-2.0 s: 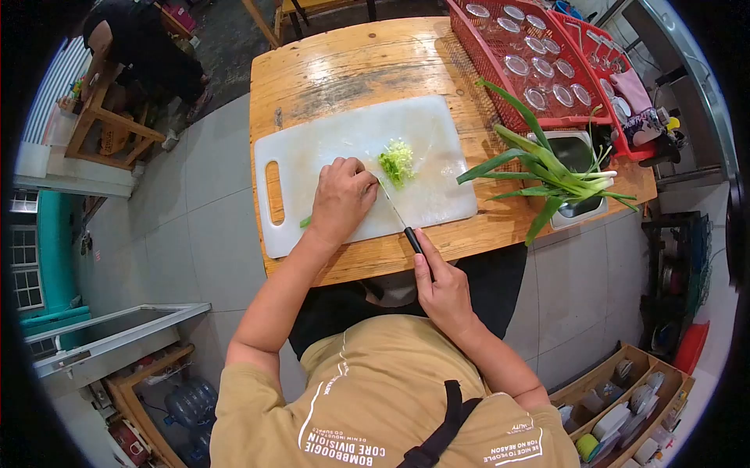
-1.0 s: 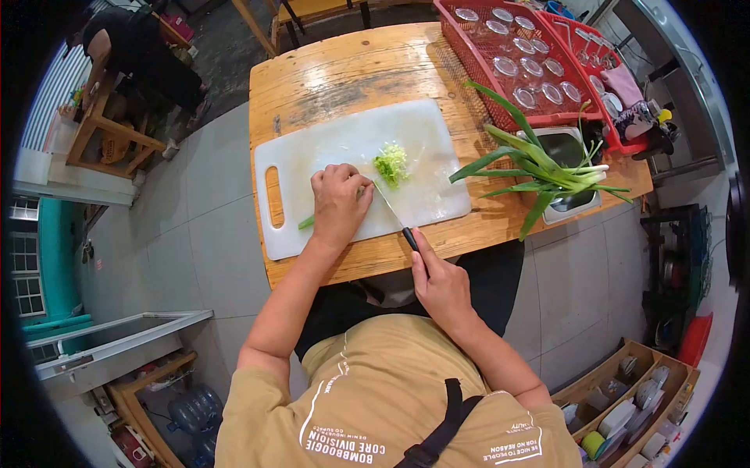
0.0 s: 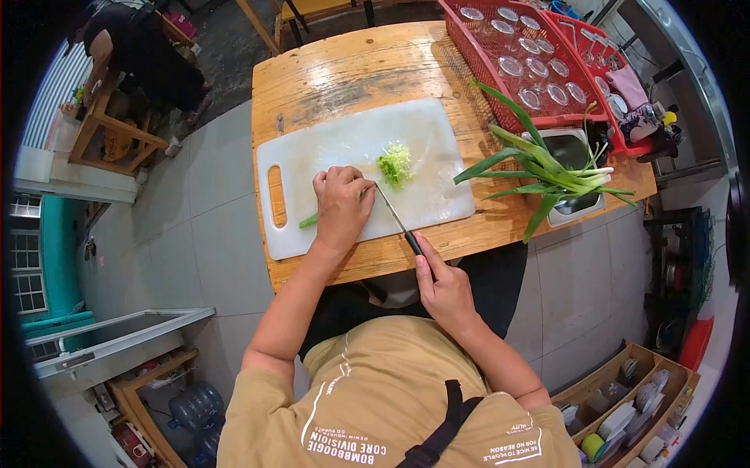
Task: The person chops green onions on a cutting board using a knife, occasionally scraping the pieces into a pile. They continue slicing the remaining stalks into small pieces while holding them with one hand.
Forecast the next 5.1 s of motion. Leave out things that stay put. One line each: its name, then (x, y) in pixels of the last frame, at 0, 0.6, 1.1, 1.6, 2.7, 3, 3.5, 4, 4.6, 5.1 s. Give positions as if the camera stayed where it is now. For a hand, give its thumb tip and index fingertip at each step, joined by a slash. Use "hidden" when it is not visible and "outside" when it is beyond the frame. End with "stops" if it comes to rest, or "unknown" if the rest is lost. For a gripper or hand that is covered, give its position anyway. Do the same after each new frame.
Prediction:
black-handled kitchen knife: (404, 229) (400, 217) (416, 213) (421, 213) (434, 216) (435, 216) (437, 217) (438, 215) (427, 224) (395, 222)
left hand: (370, 186)/(370, 183) (372, 185)/(368, 183) (367, 179)/(377, 169) (370, 177)/(392, 167) (382, 177)/(384, 169) (383, 178)/(386, 165) (386, 178)/(389, 161) (382, 181)/(384, 171) (351, 189)/(350, 175) (351, 200)/(348, 190)
right hand: (418, 256)/(418, 229) (411, 244)/(413, 215) (425, 245)/(427, 214) (430, 247)/(430, 216) (456, 233)/(440, 219) (456, 235)/(442, 220) (459, 236)/(446, 222) (459, 234)/(446, 220) (445, 248)/(439, 230) (412, 242)/(410, 219)

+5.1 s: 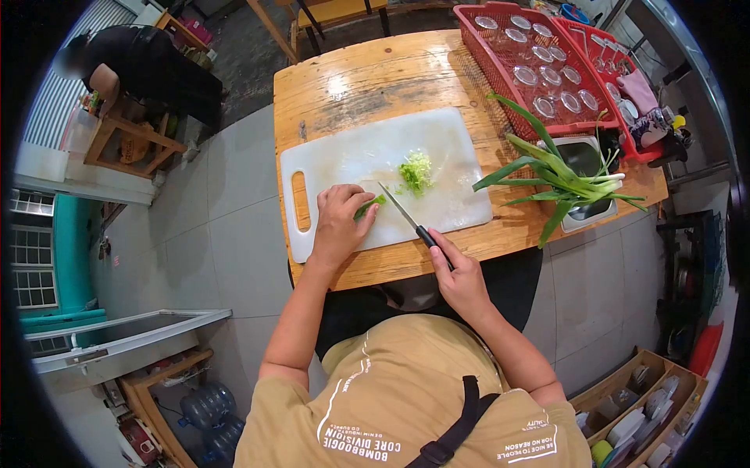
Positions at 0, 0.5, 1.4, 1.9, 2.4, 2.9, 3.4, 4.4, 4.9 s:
black-handled kitchen knife: (417, 227) (435, 228) (436, 233) (427, 237) (425, 237) stops
left hand: (374, 206)/(372, 196) (377, 206)/(375, 195) (390, 201)/(391, 193) stops
right hand: (433, 247)/(431, 224) (447, 252)/(448, 230) (450, 258)/(450, 234) (439, 263)/(441, 236) (434, 267)/(436, 236) (434, 268)/(431, 234) stops

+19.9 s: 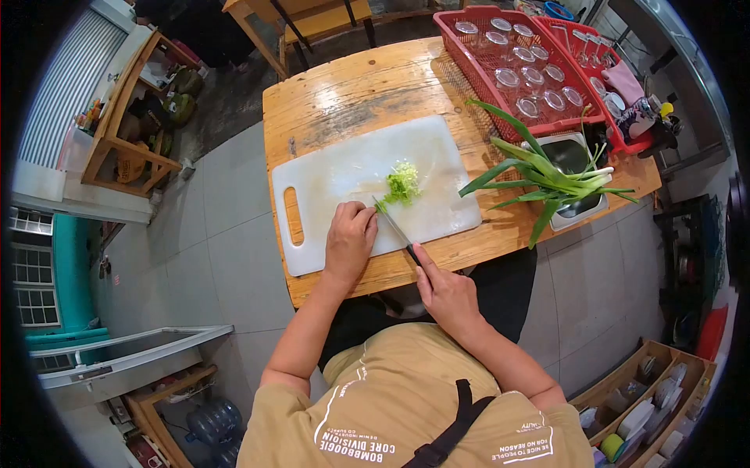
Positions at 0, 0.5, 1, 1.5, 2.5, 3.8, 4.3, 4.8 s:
black-handled kitchen knife: (407, 243) (409, 246) (406, 249) (399, 241) (405, 247) (432, 235) (424, 249) (425, 233)
left hand: (375, 215)/(372, 208) (373, 218)/(373, 208) (373, 218)/(373, 209) (372, 217)/(373, 210) (364, 224)/(367, 218) (378, 196)/(394, 183) (366, 220)/(365, 203) (367, 219)/(368, 206)
right hand: (417, 270)/(417, 241) (421, 271)/(420, 241) (419, 274)/(415, 245) (411, 265)/(408, 237) (416, 270)/(414, 243) (441, 266)/(442, 235) (437, 276)/(438, 249) (437, 257)/(437, 233)

